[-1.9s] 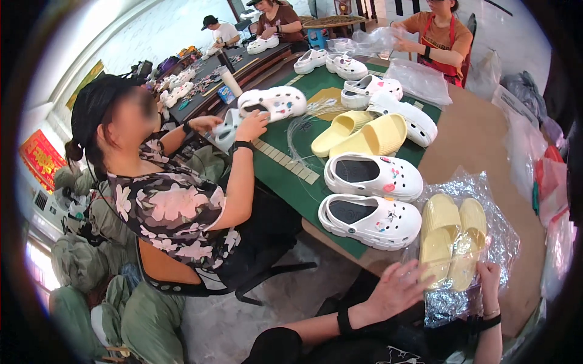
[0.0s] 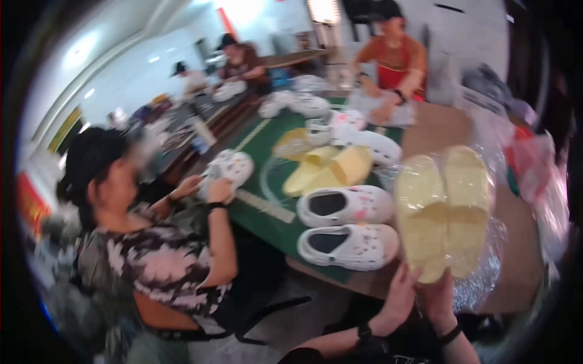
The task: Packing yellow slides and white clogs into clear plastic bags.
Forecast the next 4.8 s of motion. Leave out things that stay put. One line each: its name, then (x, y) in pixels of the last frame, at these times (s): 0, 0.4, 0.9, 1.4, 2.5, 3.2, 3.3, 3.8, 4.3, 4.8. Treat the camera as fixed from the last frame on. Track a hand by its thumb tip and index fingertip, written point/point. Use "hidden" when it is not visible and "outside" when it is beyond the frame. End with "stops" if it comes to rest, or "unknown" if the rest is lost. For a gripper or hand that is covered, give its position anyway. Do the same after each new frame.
pair of yellow slides: (444, 214) (447, 207) hidden hidden (549, 266) (549, 266) (549, 266) hidden hidden hidden
clear plastic bag: (444, 214) (446, 209) hidden hidden (549, 266) (549, 266) (549, 266) hidden hidden hidden
pair of yellow slides: (328, 169) (328, 169) (328, 169) (328, 169) (328, 169) (328, 169) (328, 169) (314, 171) (319, 171) (334, 123)
green woven sack: hidden hidden (534, 301) (534, 301) (542, 281) (550, 273) (547, 274) (547, 281) stops
left hand: (419, 268)/(417, 257) (420, 279)/(419, 267) (389, 272)/(393, 261) (401, 281)/(404, 271) (356, 270)/(353, 260) (389, 267)/(389, 260) (400, 263)/(402, 256) (300, 176)/(292, 171) (320, 176)/(310, 167) (317, 129)/(307, 128)
right hand: (446, 268)/(428, 258) (445, 278)/(446, 263) unknown

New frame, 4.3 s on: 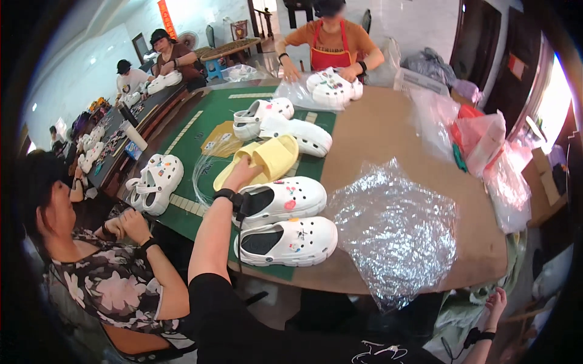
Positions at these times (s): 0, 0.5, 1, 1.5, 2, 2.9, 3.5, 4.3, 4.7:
pair of yellow slides: (259, 162) (265, 112) (407, 247) (402, 252) (454, 248) (417, 285) (405, 244) (387, 228) (397, 217)
clear plastic bag: (394, 232) (394, 232) (394, 232) (394, 232) (389, 216) (397, 210) (414, 228) (392, 220) (403, 216)
left hand: (260, 168)/(249, 159) (249, 121)/(239, 120) (411, 261)/(402, 245) (367, 268)/(366, 248) (373, 244)/(378, 221) (382, 250)/(387, 245) (400, 287)/(417, 280) (386, 286)/(392, 286) (394, 294)/(397, 295)
right hand: (499, 292)/(498, 288) (497, 262)/(494, 259) (448, 247)/(452, 230) (408, 256)/(420, 243) (463, 247)/(468, 245) (423, 286)/(429, 281) (412, 245)/(419, 239) (395, 232)/(402, 220) (402, 225)/(406, 217)

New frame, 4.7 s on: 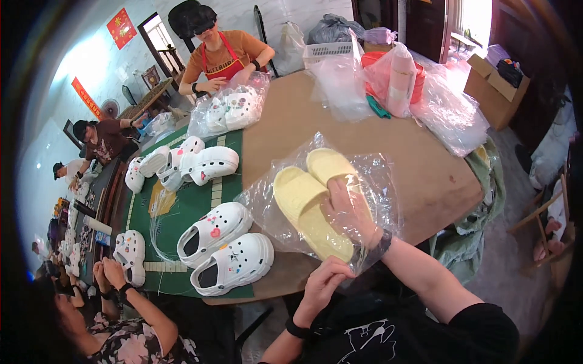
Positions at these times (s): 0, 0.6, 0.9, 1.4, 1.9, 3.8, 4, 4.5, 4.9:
pair of yellow slides: (322, 200) (331, 198) (334, 199) (334, 199) (323, 220) (350, 189) (354, 187) (329, 200) (277, 219)
clear plastic bag: (317, 200) (331, 205) (341, 216) (339, 216) (334, 215) (340, 187) (343, 186) (323, 195) (270, 219)
left hand: (346, 275)/(350, 276) (329, 266)/(334, 262) (318, 283)/(317, 263) (324, 268)/(328, 254) (273, 252)/(278, 253) (328, 255)/(332, 245) (327, 255)/(334, 244) (308, 261)/(319, 245) (281, 284)/(283, 267)
right hand: (327, 206)/(328, 197) (346, 218)/(342, 190) (412, 253)/(400, 249) (400, 216)/(396, 212) (408, 183)/(405, 195) (390, 223)/(376, 211) (390, 224)/(378, 213) (377, 240)/(371, 218) (333, 249)/(327, 222)

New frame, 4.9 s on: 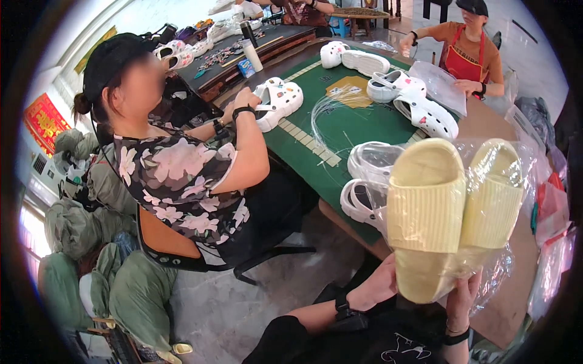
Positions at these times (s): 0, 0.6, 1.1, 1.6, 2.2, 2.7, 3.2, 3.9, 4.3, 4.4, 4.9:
pair of yellow slides: (453, 214) (484, 197) (513, 203) (490, 230) hidden (508, 333) (507, 333) (504, 337) hidden hidden hidden
clear plastic bag: (453, 209) (483, 189) (509, 193) (493, 227) hidden (508, 333) (508, 333) (504, 337) hidden hidden hidden
left hand: (407, 261)/(421, 249) (419, 250)/(438, 242) (456, 253)/(470, 240) (432, 270)/(442, 264) (469, 288)/(470, 286) (473, 298)/(474, 297) (484, 357)/(489, 356) (486, 344)/(493, 343) outside/(499, 363) (488, 360)/(505, 349) (357, 192)/(370, 168)
right hand: (460, 274)/(471, 252) (476, 273)/(476, 250) (493, 283)/(485, 258) (462, 291)/(460, 266) unknown

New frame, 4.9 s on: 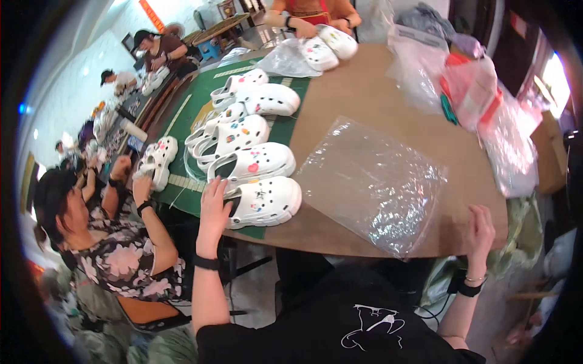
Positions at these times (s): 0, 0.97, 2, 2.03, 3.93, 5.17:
clear plastic bag: (373, 184) (387, 175) (555, 160) (558, 162) hidden hidden
pair of white clogs with charms: (257, 184) (272, 185) (274, 183) (277, 183) (328, 202) (331, 202)
white clog with colorful charms: (231, 139) (231, 139) (231, 139) (231, 139) (248, 169) (235, 166)
left hand: (233, 202)/(230, 178) (254, 193)/(243, 192) (263, 187)/(246, 179) (265, 188)/(248, 181) (245, 171)/(242, 165) (173, 215)/(181, 194)
right hand: (477, 217)/(476, 208) (390, 208)/(394, 185) unknown

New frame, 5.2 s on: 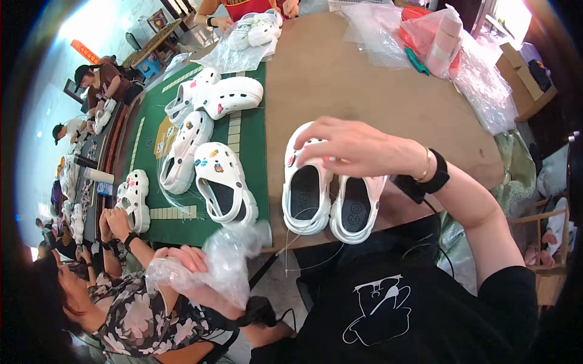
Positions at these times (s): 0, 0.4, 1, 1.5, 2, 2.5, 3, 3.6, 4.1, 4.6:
pair of white clogs with charms: (332, 187) (353, 167) (417, 155) stops
large clear plastic bag: (214, 264) (249, 246) (307, 200) (352, 145) (338, 182) (313, 186) (304, 201) (331, 220) (342, 171) (316, 143)
left hand: (172, 265)/(170, 237) (237, 223)/(223, 199) (259, 189)/(272, 173) (265, 188)/(259, 173) (243, 186)/(243, 180) (227, 207)/(225, 199) (214, 233)/(208, 224) (312, 185)/(274, 150) (323, 205)/(302, 184) (281, 215)/(290, 214)
right hand: (322, 175)/(295, 170) (357, 178)/(354, 177) (363, 187)/(348, 163) (364, 151)/(359, 145) (429, 144)/(425, 147) (421, 119)/(397, 97) (374, 77)/(371, 85) (333, 173)/(311, 144) (364, 76)/(361, 77) (299, 29)/(297, 12)

